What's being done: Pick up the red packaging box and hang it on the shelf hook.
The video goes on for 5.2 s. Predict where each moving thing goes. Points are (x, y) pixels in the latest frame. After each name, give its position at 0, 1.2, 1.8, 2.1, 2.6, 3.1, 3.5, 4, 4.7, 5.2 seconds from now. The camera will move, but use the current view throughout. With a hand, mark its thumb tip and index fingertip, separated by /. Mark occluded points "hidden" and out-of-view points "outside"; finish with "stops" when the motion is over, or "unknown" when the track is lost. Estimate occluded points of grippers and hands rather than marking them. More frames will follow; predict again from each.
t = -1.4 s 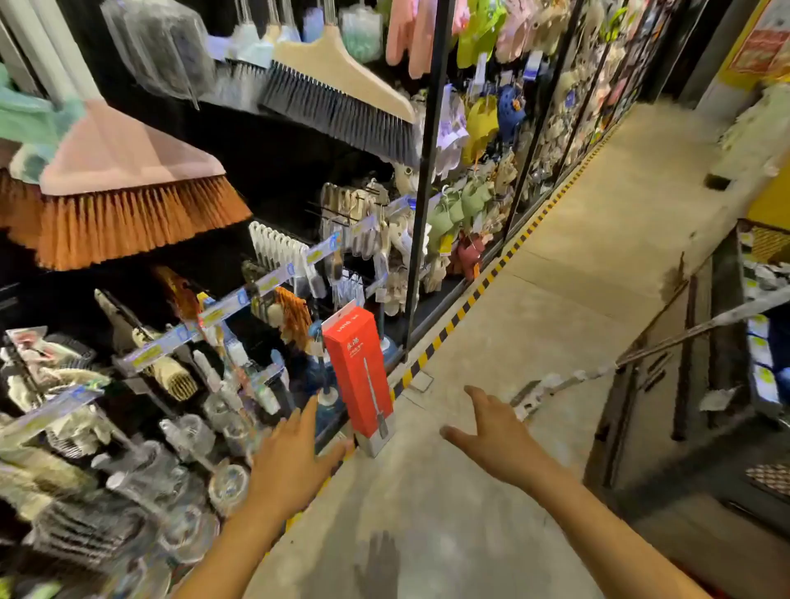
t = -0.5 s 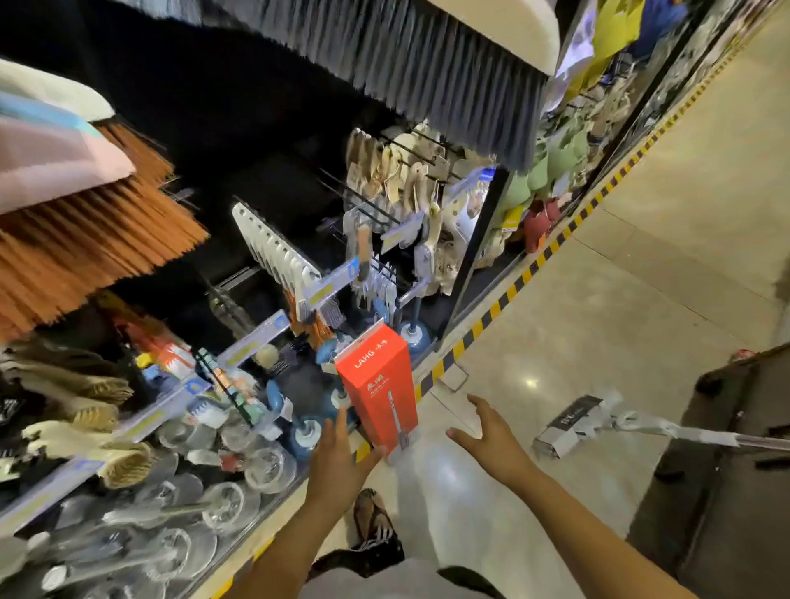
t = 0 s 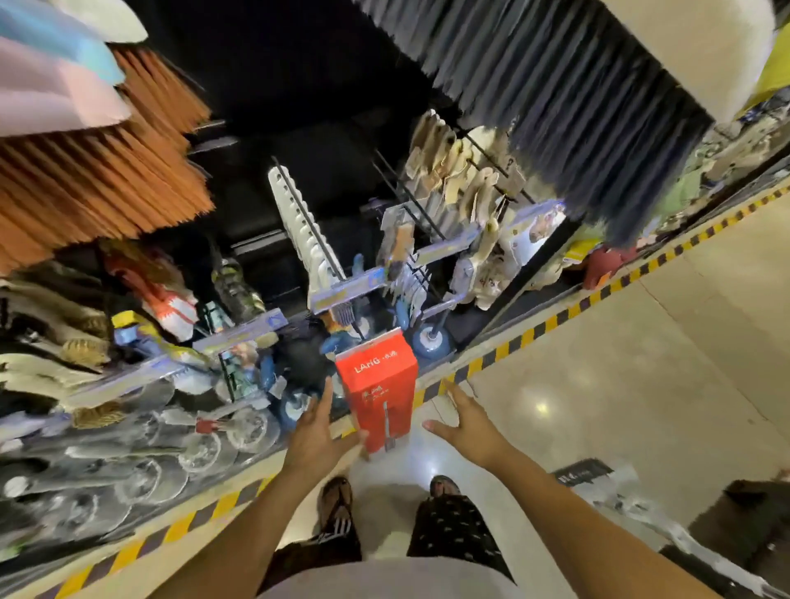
red mop packaging box: (380, 395) (390, 381) (370, 430) (332, 479) outside outside outside outside outside hidden
left hand: (367, 430)/(319, 376) (374, 386)/(330, 359) (347, 462)/(281, 429) (318, 578)/(195, 564) outside unknown
right hand: (422, 420)/(445, 377) (392, 385)/(389, 339) (367, 447)/(358, 381) (326, 544)/(284, 439) outside unknown

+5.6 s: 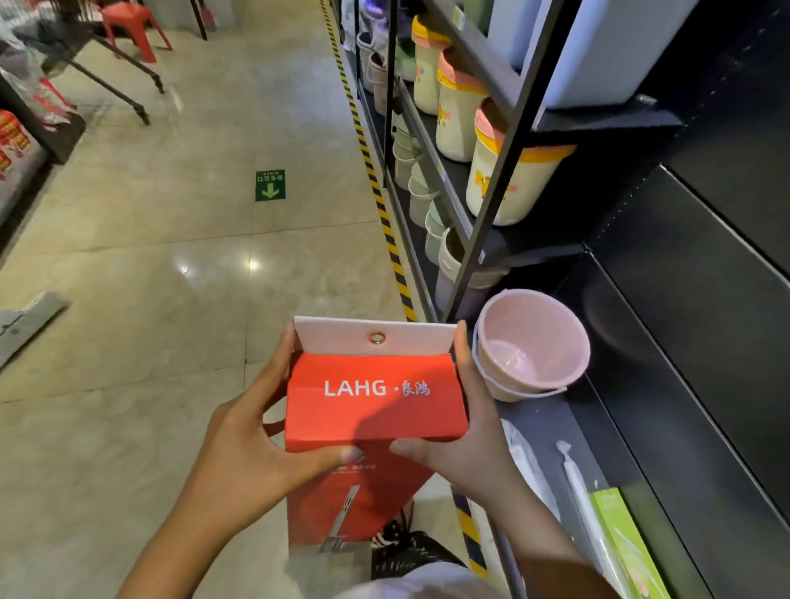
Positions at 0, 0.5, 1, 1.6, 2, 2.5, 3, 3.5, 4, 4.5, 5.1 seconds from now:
red mop packaging box: (368, 445) (456, 287) (496, 191) outside outside outside outside outside outside outside outside
left hand: (351, 472)/(287, 322) (443, 254)/(406, 153) (481, 53)/outside outside outside unknown
right hand: (385, 446)/(459, 319) (474, 244)/(551, 171) (503, 41)/outside outside unknown

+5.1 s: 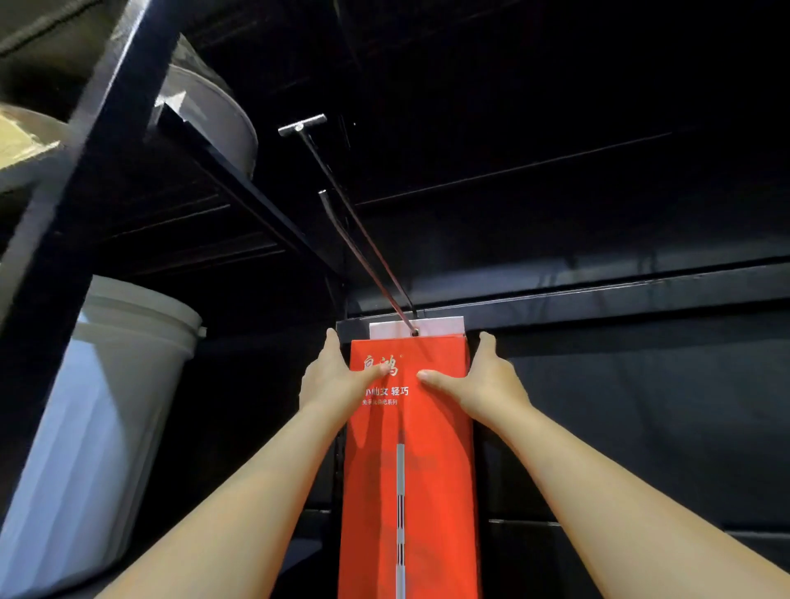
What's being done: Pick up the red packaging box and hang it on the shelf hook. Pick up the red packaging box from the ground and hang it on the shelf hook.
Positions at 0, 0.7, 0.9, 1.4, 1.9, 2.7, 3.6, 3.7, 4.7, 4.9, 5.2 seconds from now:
red mop packaging box: (409, 475) outside outside outside hidden hidden hidden hidden hidden hidden hidden
left hand: (389, 370)/(324, 329) outside/(361, 477) outside/(395, 587) unknown
right hand: (418, 376)/(479, 340) outside/(716, 512) outside unknown

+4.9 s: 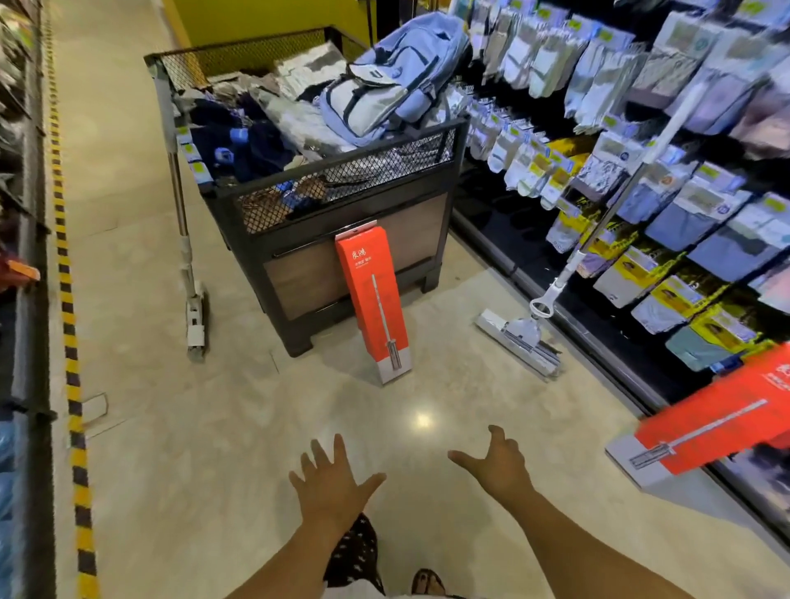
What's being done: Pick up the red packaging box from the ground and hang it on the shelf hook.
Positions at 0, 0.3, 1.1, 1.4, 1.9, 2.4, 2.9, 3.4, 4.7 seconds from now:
red mop packaging box: (375, 300) (375, 300) (375, 300) (375, 300) (367, 296) (376, 304) (367, 292) (328, 309) outside
left hand: (384, 469)/(332, 431) (338, 370)/(298, 348) (352, 289)/(312, 283) (365, 256)/(327, 258) (362, 245)/(335, 246) (368, 254)/(340, 245) (359, 241)/(328, 233) (310, 254)/(260, 250) outside
right hand: (447, 449)/(491, 427) (384, 374)/(422, 355) (394, 284)/(415, 278) (400, 239)/(415, 235) (367, 236)/(370, 227) (375, 259)/(376, 233) (365, 240)/(364, 216) (316, 242)/(302, 206) outside

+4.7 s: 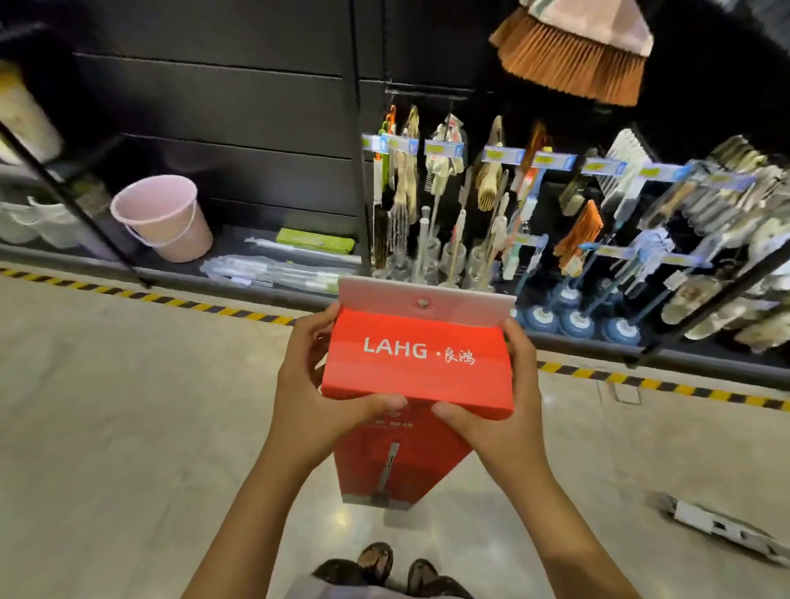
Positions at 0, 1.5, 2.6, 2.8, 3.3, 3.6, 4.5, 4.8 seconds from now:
red mop packaging box: (407, 401) (72, 252) (4, 64) outside outside outside outside outside
left hand: (402, 412)/(348, 307) outside outside outside outside outside outside outside
right hand: (432, 409)/(496, 311) outside/(33, 105) outside outside outside outside outside outside

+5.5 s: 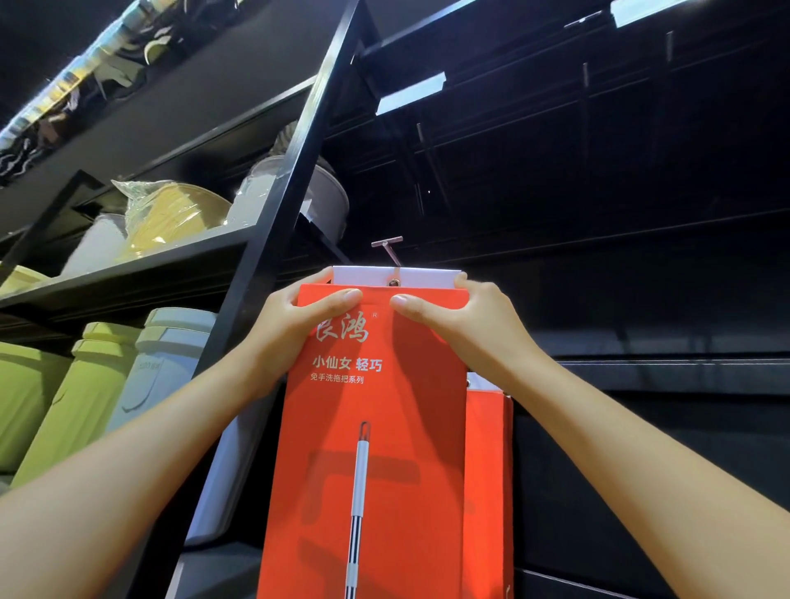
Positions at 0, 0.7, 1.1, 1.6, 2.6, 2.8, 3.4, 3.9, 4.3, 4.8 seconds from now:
red mop packaging box: (370, 445) (361, 409) (406, 421) (436, 460) (427, 531) outside stops
left hand: (359, 295)/(368, 277) (358, 288)/(365, 269) (394, 339)/(372, 300) (428, 378)/(388, 340) (419, 422)/(353, 365) (405, 483)/(357, 395) outside unknown
right hand: (395, 294)/(436, 304) (394, 292)/(440, 259) (425, 329)/(452, 320) (452, 375)/(493, 340) (454, 412)/(531, 380) (478, 483)/(548, 411) outside unknown

